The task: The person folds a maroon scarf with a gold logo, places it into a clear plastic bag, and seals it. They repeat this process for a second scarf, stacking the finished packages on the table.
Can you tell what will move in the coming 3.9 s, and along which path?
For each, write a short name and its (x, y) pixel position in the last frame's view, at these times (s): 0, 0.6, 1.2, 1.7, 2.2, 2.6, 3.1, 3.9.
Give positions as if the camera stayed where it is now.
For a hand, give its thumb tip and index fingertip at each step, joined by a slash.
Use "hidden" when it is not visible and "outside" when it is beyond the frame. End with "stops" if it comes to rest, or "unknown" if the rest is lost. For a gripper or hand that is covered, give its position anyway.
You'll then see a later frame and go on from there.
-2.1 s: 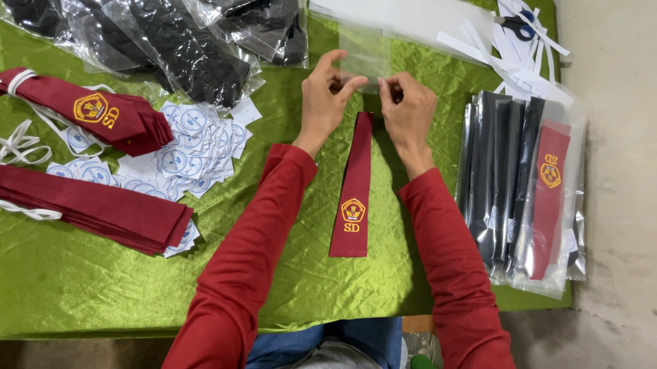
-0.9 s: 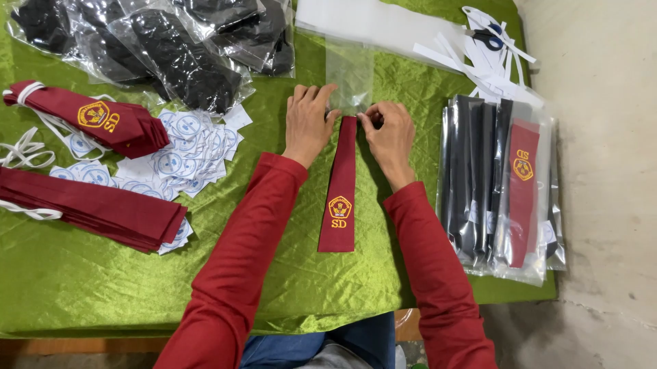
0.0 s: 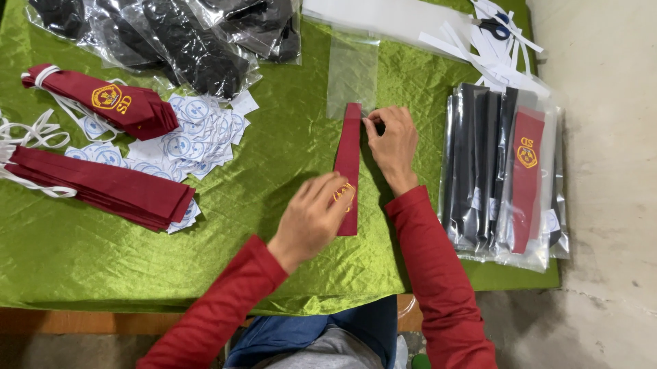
maroon tie with gold logo: (347, 172) (326, 173) (323, 176) (333, 160) (335, 148) (327, 149) (331, 149) (336, 158)
clear plastic bag: (353, 70) (342, 97) (352, 143) (351, 142) (346, 142) stops
left hand: (348, 202)/(351, 190) (351, 257)/(347, 234) (358, 268)/(345, 228) (363, 275)/(346, 228) (352, 259)/(351, 241) (343, 237)/(337, 216) (341, 235)/(338, 217) (334, 229)/(342, 216)
right hand: (365, 121)/(370, 121) (363, 164)/(367, 166) (361, 221)/(362, 222) (361, 220)/(362, 222) (363, 219)/(362, 223) (365, 220)/(359, 210) (362, 225)/(356, 217) (340, 231)/(350, 209)

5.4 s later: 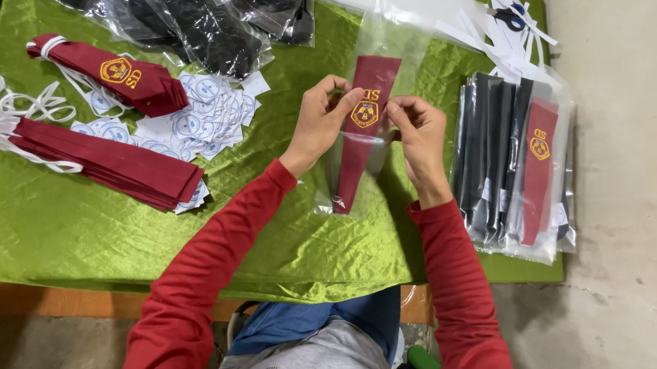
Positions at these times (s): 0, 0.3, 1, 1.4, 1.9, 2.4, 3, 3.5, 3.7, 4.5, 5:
maroon tie with gold logo: (361, 128) (356, 130) (353, 132) (365, 121) (350, 133) (347, 124) (354, 132) (361, 133) (365, 100) (351, 121) (353, 123)
clear plastic bag: (366, 118) (361, 121) (355, 124) (368, 114) (354, 126) (358, 120) (362, 128) (372, 138) (375, 103) (358, 125) (358, 128)
left hand: (365, 95)/(359, 95) (341, 111)/(349, 84) (332, 107)/(340, 87) (347, 110)/(362, 92) (334, 116)/(320, 72) (322, 112)/(317, 75) (324, 140)/(357, 112) (360, 127)/(358, 106) (355, 122)/(347, 109) (338, 122)/(339, 120) (336, 128)/(332, 116)
right hand: (391, 105)/(389, 106) (384, 106)/(380, 104) (379, 107)/(385, 91) (382, 102)/(372, 84) (368, 114)/(372, 91) (379, 115)/(390, 94) (365, 115)/(362, 106) (374, 116)/(365, 122) (377, 112)/(369, 139) (377, 119)/(387, 98) (378, 120)/(384, 110)

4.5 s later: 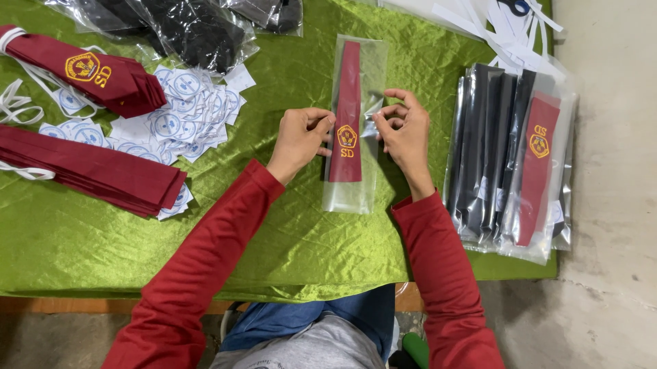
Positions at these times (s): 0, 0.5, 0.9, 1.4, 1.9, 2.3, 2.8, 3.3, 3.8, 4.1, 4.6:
maroon tie with gold logo: (348, 118) (350, 120) (350, 140) (332, 155) (366, 99) (356, 114) (438, 104) (567, 172) (561, 169) (564, 175) (556, 174)
clear plastic bag: (355, 123) (355, 125) (344, 143) (332, 157) (367, 97) (357, 111) (440, 104) (574, 170) (565, 170) (568, 175) (561, 175)
left hand: (334, 120)/(335, 117) (332, 127)/(328, 113) (332, 136)/(347, 124) (329, 110)/(347, 106) (342, 119)/(346, 86) (340, 129)/(333, 91) (332, 155)/(332, 126) (314, 354)/(325, 349) (304, 331)/(313, 327) (304, 330)/(314, 323) (303, 328)/(313, 322)
right hand: (376, 115)/(387, 93) (376, 116)/(384, 106) (388, 120)/(372, 94) (355, 145)/(352, 141) (387, 107)/(384, 98) (377, 120)/(384, 95) (469, 116)/(466, 95) (584, 180)/(594, 175) (592, 180)/(605, 175) (625, 204)/(598, 189) (585, 210)/(589, 192)

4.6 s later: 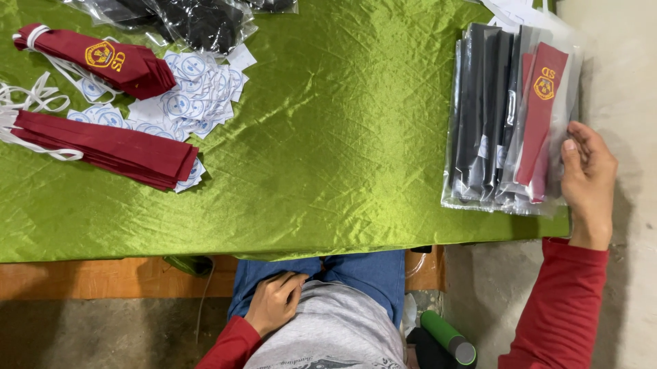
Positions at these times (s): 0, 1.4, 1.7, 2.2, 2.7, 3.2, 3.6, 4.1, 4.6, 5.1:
maroon tie with gold logo: hidden hidden hidden (96, 129) (73, 265) (250, 183) (329, 203) (321, 216) (354, 73) (376, 107)
left hand: (298, 283)/(308, 276) (17, 121)/outside outside/(0, 139) (161, 160)/(147, 136) (144, 300)/(125, 271) (196, 168)/(160, 142) (323, 248)/(310, 185) (322, 224)/(333, 197) (287, 87)/(281, 59) (359, 79)/(378, 64)
right hand: (571, 142)/(575, 124) (380, 190)/(377, 190) (383, 188)/(379, 188) (388, 184)/(385, 186) (350, 219)/(362, 191) (339, 231)/(332, 229) (353, 234)/(360, 232) (385, 162)/(378, 139) (478, 52)/(479, 47) (417, 117)/(391, 61)

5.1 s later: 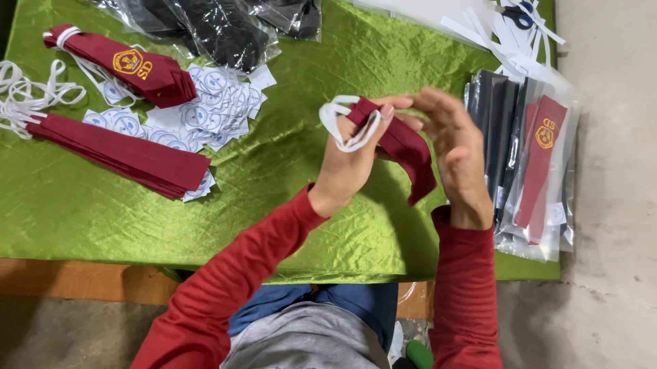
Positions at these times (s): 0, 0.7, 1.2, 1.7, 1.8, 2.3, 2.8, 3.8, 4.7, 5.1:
maroon tie with gold logo: (402, 141) (369, 147) (370, 148) (369, 153) (369, 155) (367, 158) (366, 159) (366, 147) (379, 145) (378, 143)
left hand: (390, 115)/(407, 103) (294, 128)/(295, 110) (290, 125)/(296, 104) (308, 128)/(302, 117) (309, 130)/(301, 119) (296, 134)/(301, 117) (293, 133)/(299, 109) (278, 118)/(282, 98) (249, 104)/(245, 76) (236, 105)/(239, 77)
right hand: (444, 156)/(420, 102) (406, 146)/(416, 127) (418, 143)/(423, 126) (419, 155)/(416, 138) (418, 158)/(415, 138) (423, 156)/(421, 137) (421, 144)/(418, 141) (407, 149)/(415, 147) (430, 141)/(433, 130) (430, 142)/(435, 129)

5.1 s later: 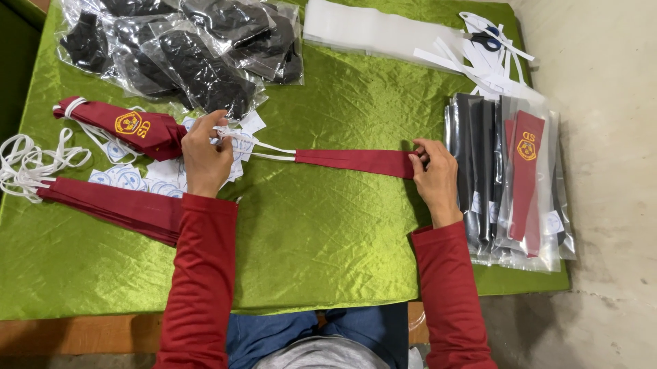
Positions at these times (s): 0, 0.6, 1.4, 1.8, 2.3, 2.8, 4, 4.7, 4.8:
maroon tie with gold logo: (361, 161) (353, 157) (367, 159) (368, 158) (363, 154) (335, 148) (352, 137) (350, 149) (346, 151)
left hand: (225, 140)/(225, 114) (214, 141)/(222, 116) (203, 140)/(209, 122) (194, 133)/(197, 117) (192, 132)/(195, 117) (183, 132)/(188, 116) (208, 109)/(222, 114) (207, 132)/(215, 107) (207, 133)/(220, 113)
right hand: (412, 156)/(415, 143) (353, 158)/(360, 134) (304, 152)/(317, 125) (319, 151)/(335, 124) (364, 146)/(376, 122) (408, 142)/(416, 121) (405, 142)/(408, 140) (409, 149)/(398, 143) (367, 150)/(365, 133)

